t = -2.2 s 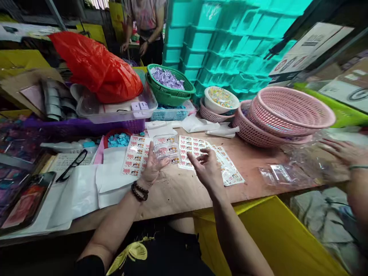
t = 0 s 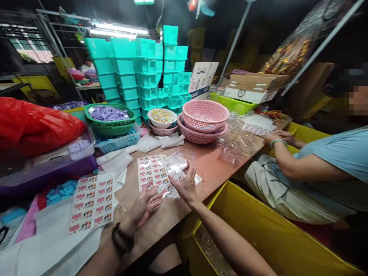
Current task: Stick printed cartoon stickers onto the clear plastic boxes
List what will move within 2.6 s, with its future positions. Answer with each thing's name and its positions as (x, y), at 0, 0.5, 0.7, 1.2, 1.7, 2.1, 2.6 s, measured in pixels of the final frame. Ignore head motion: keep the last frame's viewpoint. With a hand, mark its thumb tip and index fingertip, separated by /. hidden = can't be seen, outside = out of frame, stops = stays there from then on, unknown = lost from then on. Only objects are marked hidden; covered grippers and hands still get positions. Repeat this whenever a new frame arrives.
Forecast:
clear plastic box: (176, 166) (149, 185) (144, 186) (141, 192) (138, 188) (137, 190) (119, 195)
left hand: (157, 186)/(154, 179) (137, 183)/(136, 180) (138, 183)/(134, 177) (136, 176)/(131, 178) (135, 180)/(133, 183) (113, 181)/(109, 175) (81, 184)/(79, 185)
right hand: (172, 173)/(187, 158) (157, 179)/(161, 173) (151, 189)/(157, 191) (139, 198)/(147, 201) (136, 196)/(144, 199) (138, 195)/(142, 199) (108, 190)/(109, 181)

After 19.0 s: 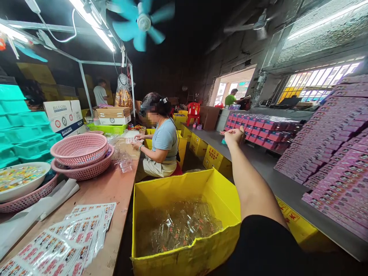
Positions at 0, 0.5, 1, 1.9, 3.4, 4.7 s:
cartoon sticker: (223, 133) (185, 142) (90, 218) (9, 270) outside hidden
right hand: (226, 134)/(227, 133) (189, 143)/(189, 143) (90, 220)/(92, 213) outside/(17, 254) outside outside

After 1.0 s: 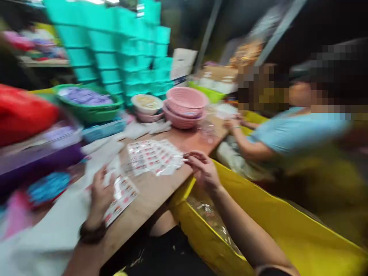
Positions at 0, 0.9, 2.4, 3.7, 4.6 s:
clear plastic box: (113, 182) (117, 163) (122, 170) (134, 170) (134, 171)
cartoon sticker sheet: (118, 197) (118, 197) (118, 197) (118, 197) (106, 191)
cartoon sticker: (185, 158) (146, 150) (124, 175) hidden hidden
left hand: (119, 166)/(116, 161) (120, 159)/(120, 157) (113, 164)/(117, 161) (126, 169)/(131, 163) (91, 187)/(87, 189)
right hand: (186, 159)/(187, 156) (147, 160)/(149, 146) (124, 171)/(130, 172) (139, 176)/(129, 163) (127, 176)/(124, 163)

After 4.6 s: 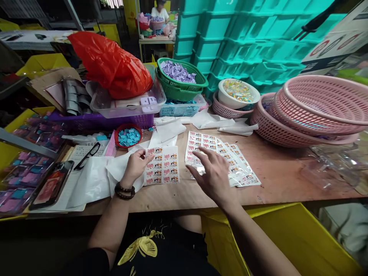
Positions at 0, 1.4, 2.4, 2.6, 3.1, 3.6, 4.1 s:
clear plastic box: (195, 165) hidden (202, 171) (198, 167) (190, 164) stops
cartoon sticker sheet: (162, 165) (166, 189) (155, 163) stops
cartoon sticker: hidden (172, 165) (214, 168) (215, 166) (193, 166) (190, 164) (190, 164)
left hand: (154, 155)/(151, 154) (170, 166)/(159, 173) (198, 159)/(198, 159) (189, 153)/(194, 158) (181, 150)/(186, 154) stops
right hand: (187, 165)/(188, 151) (180, 165)/(177, 165) (206, 163)/(230, 151) (209, 165)/(225, 152) (196, 163)/(201, 168) (193, 160)/(197, 166) (192, 161)/(198, 166)

